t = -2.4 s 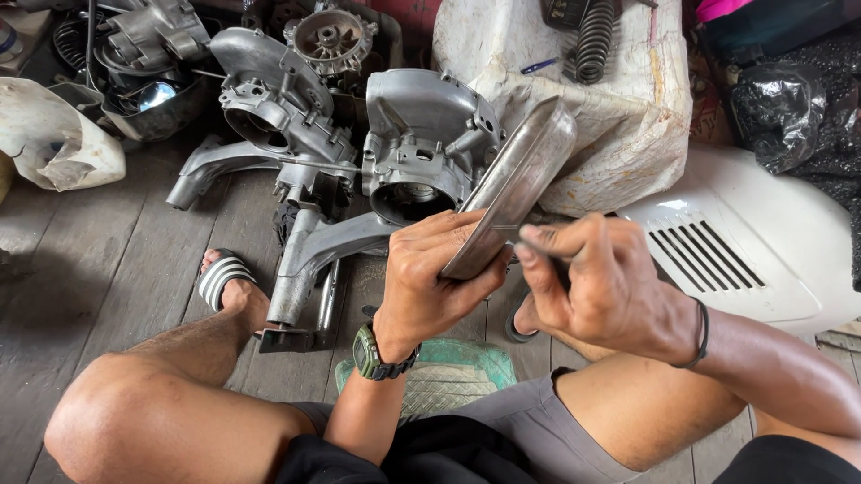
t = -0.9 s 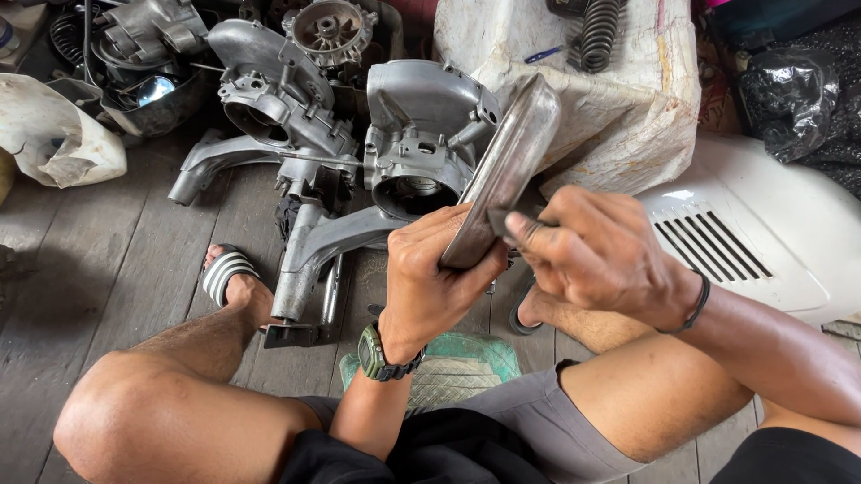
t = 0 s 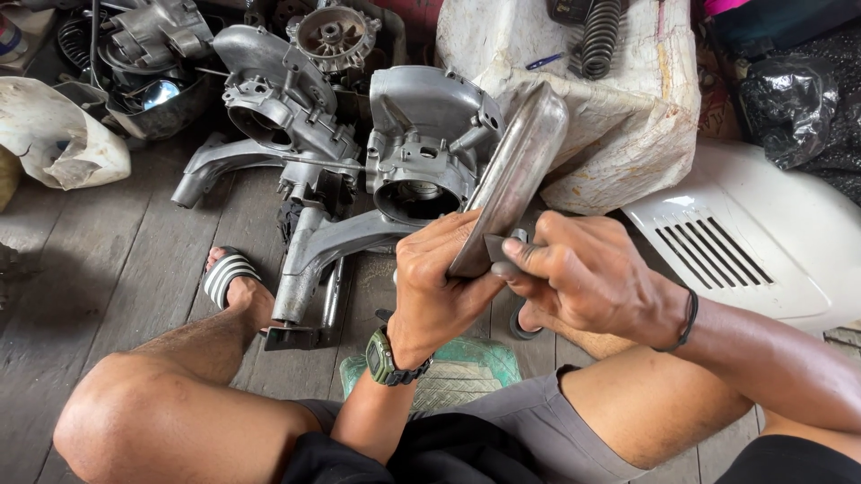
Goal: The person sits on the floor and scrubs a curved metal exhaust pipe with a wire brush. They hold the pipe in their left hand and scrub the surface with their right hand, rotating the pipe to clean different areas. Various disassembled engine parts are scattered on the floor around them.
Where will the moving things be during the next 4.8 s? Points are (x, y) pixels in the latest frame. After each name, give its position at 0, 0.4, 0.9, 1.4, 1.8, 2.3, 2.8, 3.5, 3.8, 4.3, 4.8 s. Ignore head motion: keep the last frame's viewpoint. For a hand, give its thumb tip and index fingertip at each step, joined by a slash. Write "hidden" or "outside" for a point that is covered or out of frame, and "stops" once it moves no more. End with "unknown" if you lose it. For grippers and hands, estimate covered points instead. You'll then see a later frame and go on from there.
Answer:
small dark scraping tool: (499, 250) (506, 238) (502, 238) (505, 238) (495, 258) (497, 260) (506, 235) (487, 275) (489, 270) (500, 248) (510, 240)
left hand: (519, 256)/(507, 233) (518, 248)/(509, 234) (515, 247)/(508, 237) (517, 247)/(512, 239) (520, 254)/(510, 239) (520, 262)/(510, 242) (515, 252)/(506, 239) (517, 271)/(505, 243) (515, 270)/(501, 240) (509, 270)/(493, 249) (510, 262)/(498, 252)
right hand: (506, 279)/(507, 245) (514, 267)/(516, 236) (514, 262)/(513, 240) (517, 267)/(515, 238) (511, 280)/(505, 257) (507, 286)/(508, 257) (518, 258)/(522, 237) (497, 299)/(498, 274) (497, 294)/(499, 263) (501, 268)/(523, 265) (519, 256)/(534, 251)

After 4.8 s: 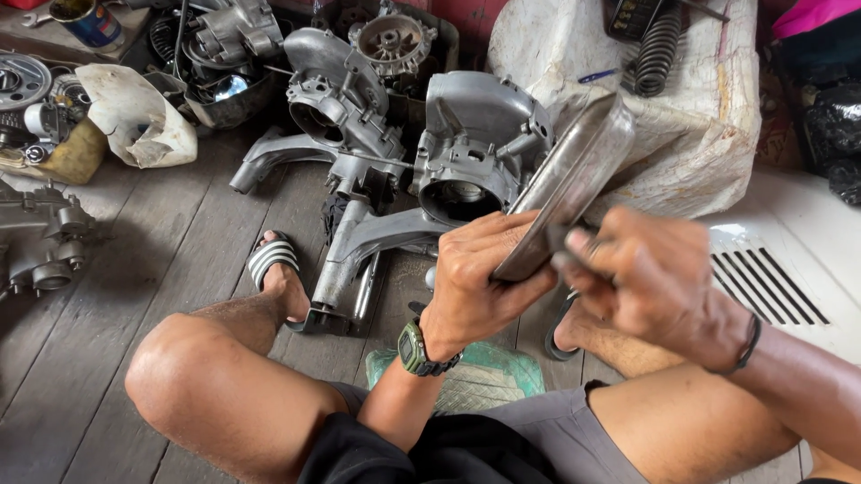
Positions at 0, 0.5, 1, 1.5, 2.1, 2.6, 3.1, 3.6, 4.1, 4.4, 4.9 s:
small dark scraping tool: (560, 239) (556, 248) (541, 268) (537, 270) (537, 271) (533, 272) (552, 249) (550, 249) (550, 247) (552, 248) (561, 240)
left hand: (558, 259)/(547, 248) (565, 269)/(551, 242) (563, 280)/(543, 260) (564, 284)/(550, 254) (565, 284)/(552, 255) (559, 283)/(553, 248) (566, 265)/(545, 254) (567, 264)/(544, 256) (564, 259)/(540, 250) (566, 262)/(541, 258) (561, 256)/(548, 247)
right hand: (567, 256)/(583, 251) (555, 266)/(577, 262) (548, 291)/(554, 268) (548, 288)/(557, 275) (543, 292)/(554, 272) (541, 292)/(550, 271) (558, 269)/(572, 260) (554, 271)/(573, 259) (559, 268)/(575, 254) (556, 270)/(576, 260) (565, 260)/(586, 252)

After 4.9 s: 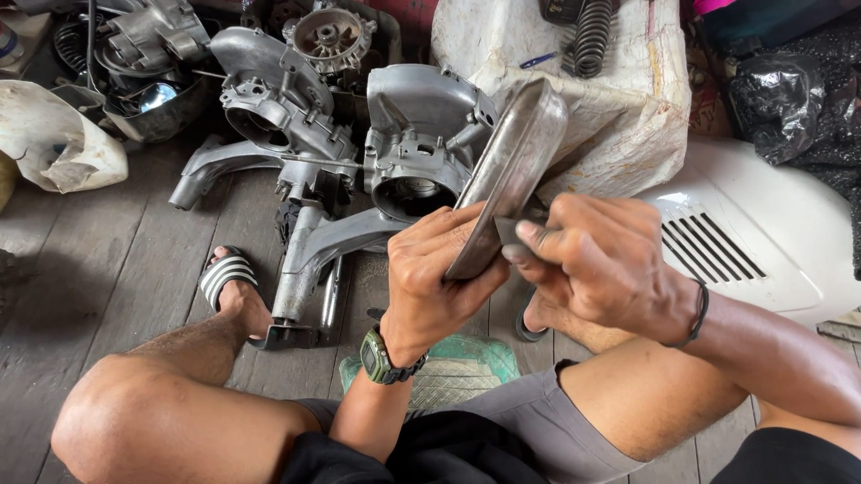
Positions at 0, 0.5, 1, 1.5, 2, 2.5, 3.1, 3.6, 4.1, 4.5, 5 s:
curved metal cover: (511, 176) (514, 176) (514, 179) (517, 186) stops
small dark scraping tool: (509, 231) (511, 233) (505, 249) (534, 207) (551, 192) (533, 212) (526, 223) (529, 222) (566, 178) (522, 228) (531, 211)
left hand: (510, 248)/(498, 240) (513, 249)/(499, 238) (518, 258)/(496, 252) (512, 252)/(495, 256) (516, 254)/(502, 255) (516, 257)/(493, 265) (521, 261)/(496, 274) (520, 261)/(476, 283) (521, 263)/(465, 287) (519, 258)/(471, 285) (521, 258)/(489, 275)
right hand: (515, 251)/(534, 241) (515, 248)/(533, 244) (513, 282)/(524, 248) (542, 229)/(561, 221) (556, 211)/(583, 210) (540, 230)/(560, 221) (541, 239)/(551, 223) (539, 238)/(552, 231) (574, 188)/(594, 196) (524, 245)/(542, 231) (535, 227)/(557, 217)

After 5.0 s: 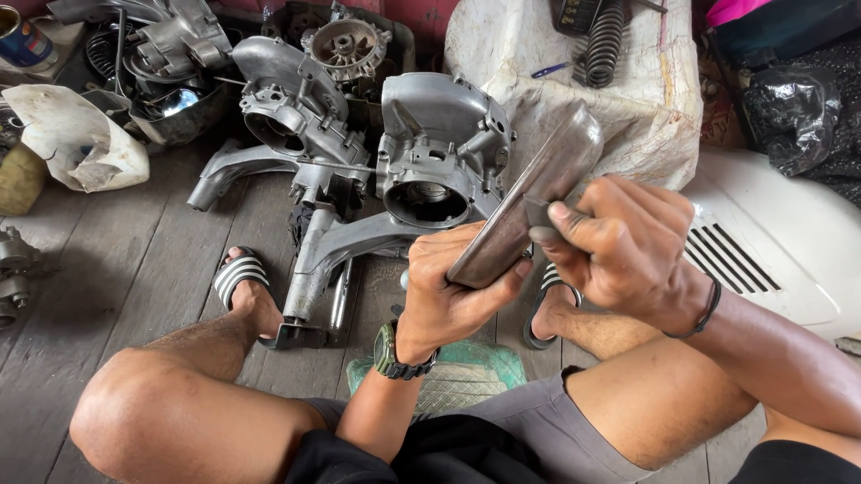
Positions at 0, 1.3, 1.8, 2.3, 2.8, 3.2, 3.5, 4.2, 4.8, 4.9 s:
small dark scraping tool: (538, 214) (508, 247) (544, 203) (522, 232) (518, 229) (505, 246) (511, 242) (551, 188) (549, 195) (528, 229)
left hand: (528, 259)/(497, 275) (526, 261)/(469, 288) (532, 260)/(484, 282) (524, 260)/(470, 288) (523, 259)/(466, 286) (524, 266)/(467, 288) (526, 265)/(474, 288) (530, 258)/(504, 268) (527, 256)/(489, 278) (527, 259)/(474, 288)
right hand: (542, 229)/(564, 220) (521, 270)/(529, 247) (552, 213)/(568, 210) (520, 249)/(542, 242) (510, 243)/(543, 244) (507, 265)/(526, 252) (519, 270)/(532, 248) (560, 197)/(581, 206) (555, 212)/(577, 205) (532, 239)/(552, 239)

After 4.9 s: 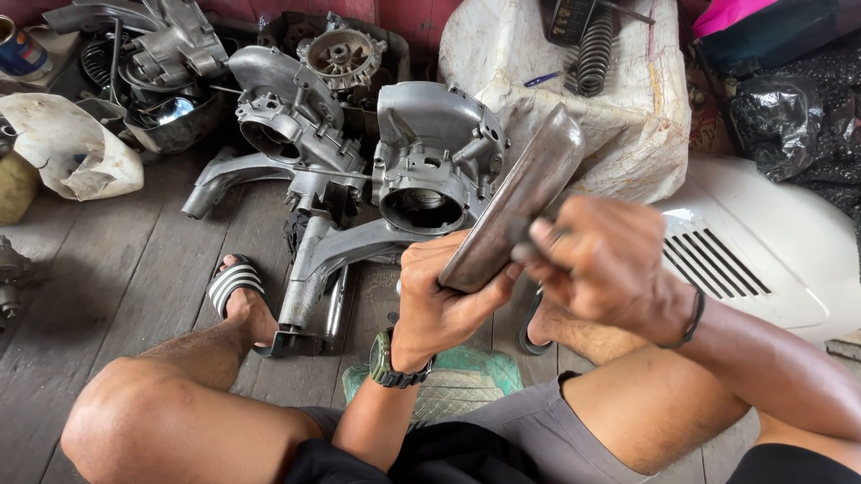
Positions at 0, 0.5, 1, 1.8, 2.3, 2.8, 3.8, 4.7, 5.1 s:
curved metal cover: (515, 199) (512, 195) (511, 194) (513, 191) (511, 192) (514, 193) (505, 180) (494, 177) (498, 185)
small dark scraping tool: (522, 233) (530, 217) (528, 214) (523, 215) (512, 225) (514, 221) (540, 152) (497, 196) (537, 162)
left hand: (521, 262)/(469, 292) (516, 265)/(465, 289) (513, 263)/(452, 290) (503, 259)/(448, 285) (494, 257)/(453, 280) (488, 251)/(478, 259) (436, 206)/(466, 241) (434, 205)/(440, 246) (450, 218)/(431, 263)
right hand: (526, 243)/(545, 243) (541, 228)/(553, 227) (535, 226)/(551, 218) (524, 229)/(544, 220) (515, 242)/(535, 231) (517, 238)/(538, 229) (561, 136)/(563, 139) (488, 205)/(502, 188) (535, 163)/(553, 153)

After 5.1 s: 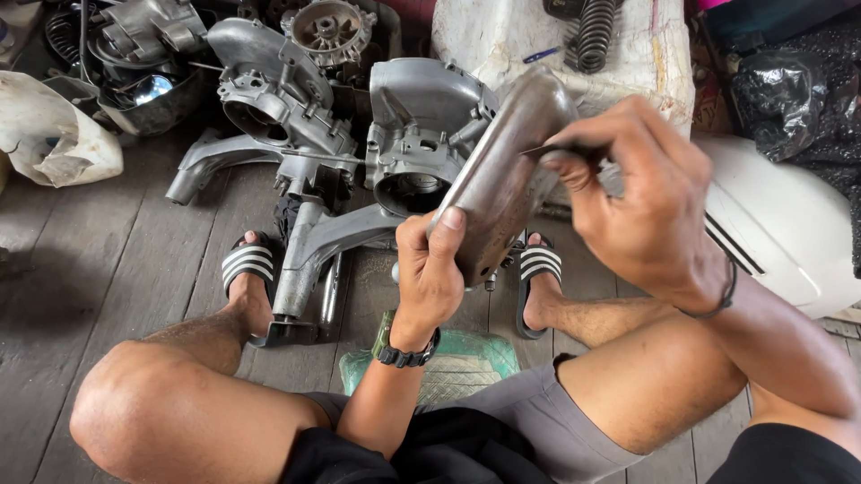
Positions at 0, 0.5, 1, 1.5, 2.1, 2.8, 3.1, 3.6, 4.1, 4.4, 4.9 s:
small dark scraping tool: (546, 151) (536, 198) (536, 196) (533, 168) (539, 166) (542, 193) (546, 189) (545, 181) (510, 215) (507, 220) (548, 181)
left hand: (453, 211)/(432, 257) (460, 220)/(435, 264) (454, 220)/(430, 264) (451, 222)/(430, 266) (455, 223)/(431, 267) (455, 222)/(431, 266) (455, 224)/(430, 268) (445, 218)/(427, 264) (442, 220)/(434, 264) (449, 219)/(438, 266) (485, 249)/(453, 278)
right hand: (544, 152)/(563, 141) (518, 207)/(531, 187) (521, 197)/(532, 186) (536, 160)/(552, 152) (542, 160)/(557, 152) (520, 196)/(536, 184) (525, 196)/(542, 181) (527, 185)/(546, 172) (509, 218)/(516, 204) (509, 226)/(516, 207) (534, 191)/(550, 173)

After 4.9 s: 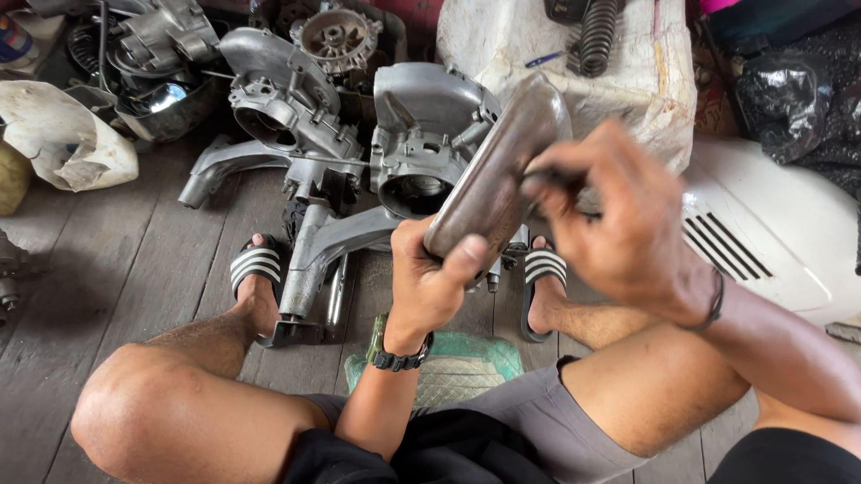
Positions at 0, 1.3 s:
small dark scraping tool: (541, 176) (521, 201)
left hand: (480, 242)/(451, 272) (505, 239)/(495, 228)
right hand: (528, 186)/(543, 169) (517, 212)/(526, 188)

